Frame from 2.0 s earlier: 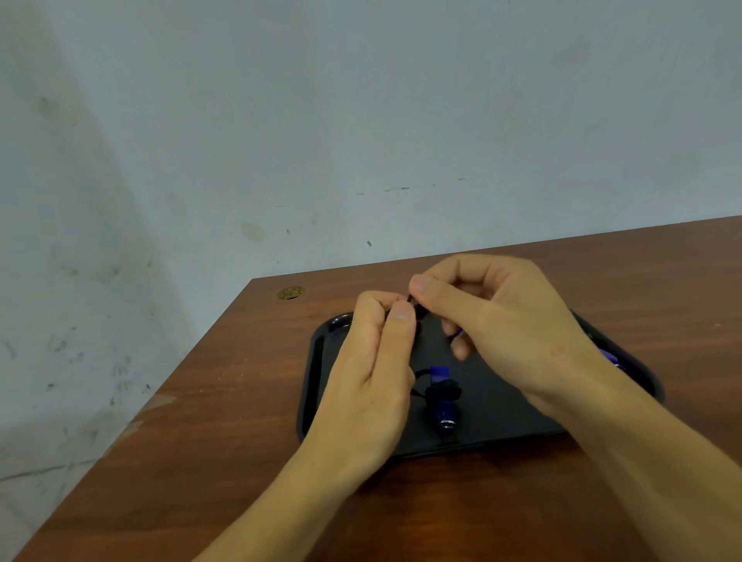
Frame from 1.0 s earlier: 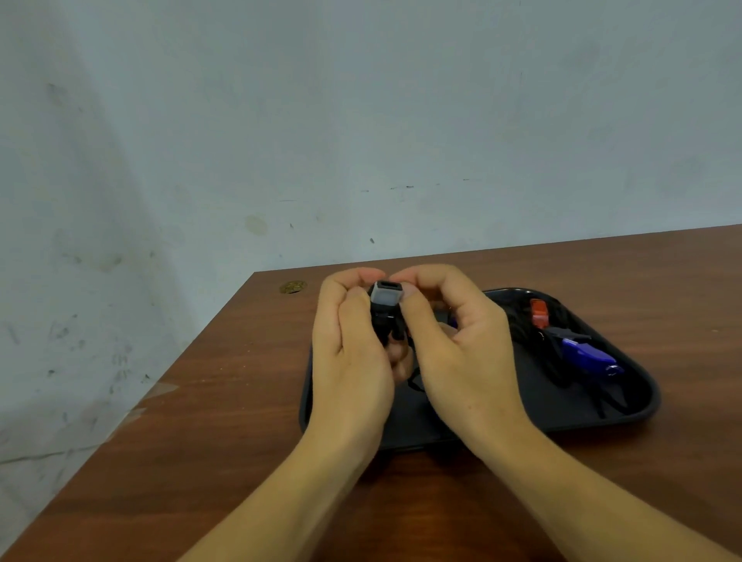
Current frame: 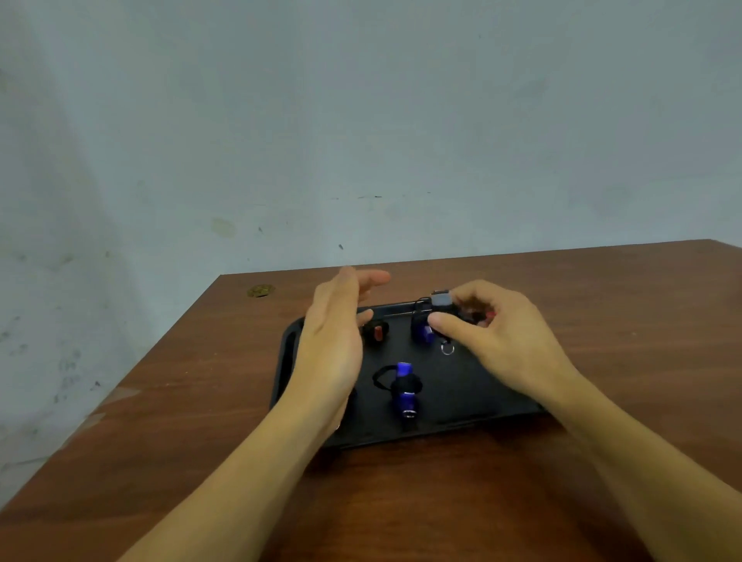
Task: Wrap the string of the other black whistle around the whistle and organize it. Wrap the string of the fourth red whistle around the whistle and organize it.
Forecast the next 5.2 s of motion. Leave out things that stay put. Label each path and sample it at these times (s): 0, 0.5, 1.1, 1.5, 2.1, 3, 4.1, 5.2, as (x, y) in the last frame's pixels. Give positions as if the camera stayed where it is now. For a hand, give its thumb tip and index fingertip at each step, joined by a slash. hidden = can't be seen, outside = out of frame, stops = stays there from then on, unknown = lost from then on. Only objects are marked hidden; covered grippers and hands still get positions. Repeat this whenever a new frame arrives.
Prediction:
black whistle with grey mouthpiece: (443, 313) (448, 376) stops
red whistle with black string: (493, 317) (493, 317) (493, 317) (493, 317) (493, 281) (464, 95) (410, 203) (410, 307)
left hand: (345, 267)/(392, 272) (378, 301)/(400, 316) (390, 318)/(402, 327) (387, 313)/(400, 325) (408, 295)/(415, 310) (444, 66)/(436, 118) (393, 216)/(390, 219) (391, 321)/(392, 314)
right hand: (429, 318)/(440, 304) (427, 369)/(463, 371) (416, 353)/(455, 362) (504, 290)/(493, 297) (483, 286)/(482, 277) (434, 145)/(416, 160) (410, 237)/(392, 255) (397, 290)/(410, 332)

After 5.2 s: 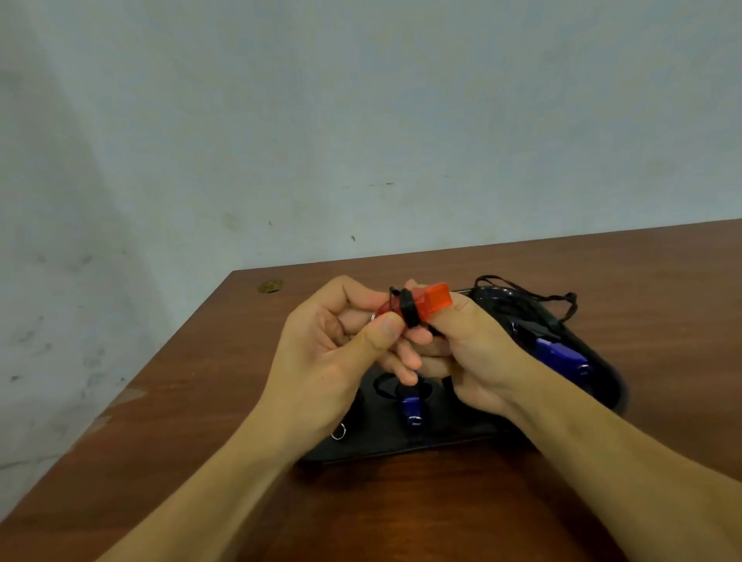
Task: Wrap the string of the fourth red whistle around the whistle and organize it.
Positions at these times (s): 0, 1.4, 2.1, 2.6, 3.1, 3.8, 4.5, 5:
red whistle with black string: (415, 305) (395, 308) (412, 350) (419, 332) (354, 299) (386, 334) (381, 349) (369, 339)
left hand: (392, 322)/(394, 313) (372, 322)/(369, 320) (388, 348)/(380, 351) (392, 342)/(388, 342) (336, 308)/(331, 309) (381, 346)/(366, 347) (380, 328)/(402, 340) (354, 316)/(373, 347)
right hand: (400, 286)/(415, 333) (395, 316)/(385, 335) (406, 320)/(407, 325) (392, 306)/(406, 349) (378, 343)/(373, 347) (403, 313)/(383, 305) (387, 337)/(368, 323) (392, 335)/(380, 320)

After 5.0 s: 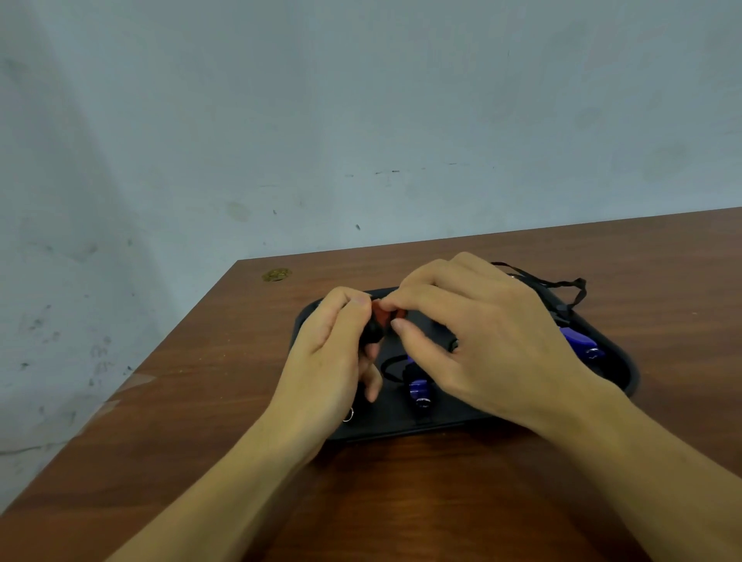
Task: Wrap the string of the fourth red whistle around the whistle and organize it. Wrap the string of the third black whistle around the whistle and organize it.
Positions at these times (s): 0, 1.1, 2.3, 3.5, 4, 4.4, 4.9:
red whistle with black string: (378, 321) (390, 366) (355, 320) (445, 259) (469, 279) (478, 294) (481, 301)
left hand: (362, 298)/(382, 329) (410, 339)/(419, 368) (369, 306)/(389, 325) (337, 277)/(386, 302) (350, 283)/(403, 325) stops
right hand: (402, 316)/(389, 301) (406, 387)/(420, 372) (383, 322)/(383, 325) (447, 267)/(446, 239) (465, 287)/(467, 276) (483, 305)/(479, 290) (508, 292)/(486, 290)

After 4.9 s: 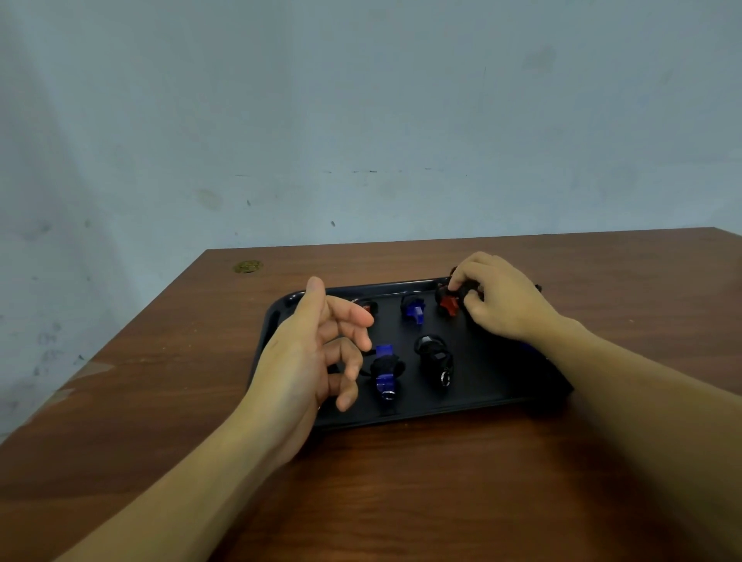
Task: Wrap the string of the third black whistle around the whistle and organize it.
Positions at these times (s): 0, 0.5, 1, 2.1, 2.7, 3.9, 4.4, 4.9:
black whistle with black string: hidden hidden (514, 298) (537, 149) (372, 127) (388, 263) (392, 275) (383, 313)
left hand: (323, 280)/(372, 324) (326, 280)/(378, 327) (328, 281)/(376, 327) (487, 150)/(488, 179) (350, 115)/(359, 134) (369, 265)/(387, 272) (382, 293)/(376, 317) (371, 317)/(358, 321)
right hand: (473, 295)/(453, 292) (502, 309)/(504, 316) (504, 283)/(515, 289) (493, 180)/(491, 144) (498, 137)/(483, 168) (399, 263)/(384, 272) (378, 294)/(386, 321) (373, 322)/(423, 336)

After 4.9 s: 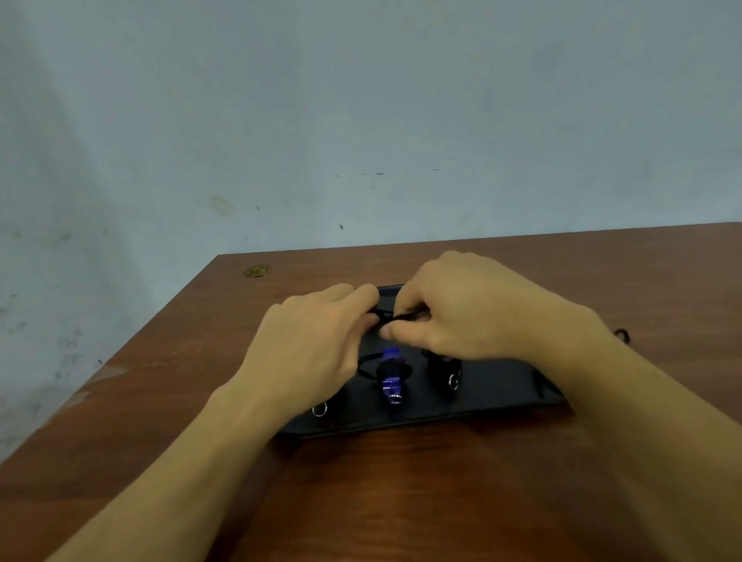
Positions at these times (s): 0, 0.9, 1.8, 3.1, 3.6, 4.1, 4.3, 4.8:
black whistle with black string: (386, 316) (376, 284) (387, 288) (363, 293) (409, 335) (395, 306) (375, 288) (361, 293)
left hand: (375, 320)/(362, 325) (354, 293)/(365, 298) (362, 297)/(380, 297) (345, 303)/(346, 319) (398, 344)/(386, 354) (374, 316)/(387, 326) (358, 305)/(369, 321) (343, 301)/(340, 326)
right hand: (377, 325)/(428, 339) (381, 310)/(363, 316) (400, 284)/(393, 317) (394, 321)/(384, 334) (407, 291)/(415, 315) (414, 284)/(416, 321) (394, 306)/(389, 324) (396, 307)/(402, 314)

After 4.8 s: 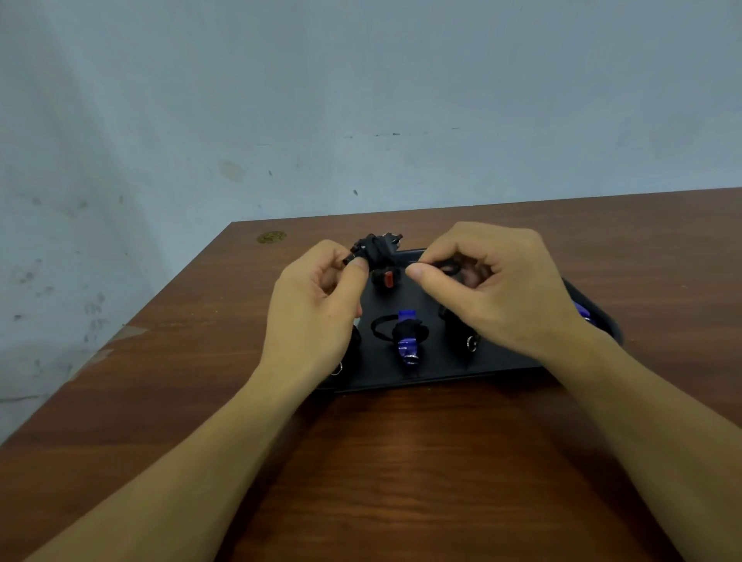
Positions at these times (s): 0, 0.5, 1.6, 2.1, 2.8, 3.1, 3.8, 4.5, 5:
black whistle with black string: (377, 249) (373, 255) (387, 277) (403, 285) (392, 304) (400, 287) (404, 274) (402, 274) (403, 284)
left hand: (357, 258)/(355, 284) (358, 258)/(347, 285) (373, 254)/(371, 259) (415, 290)/(417, 289) (423, 309)/(394, 271) (419, 295)/(415, 260) (410, 286)/(406, 260) (402, 285)/(406, 265) (412, 297)/(396, 283)
right hand: (414, 263)/(420, 271) (404, 269)/(433, 281) (388, 260)/(399, 285) (411, 255)/(428, 277) (394, 304)/(383, 291) (409, 285)/(403, 269) (422, 263)/(412, 259) (421, 277)/(412, 274) (417, 267)/(404, 287)

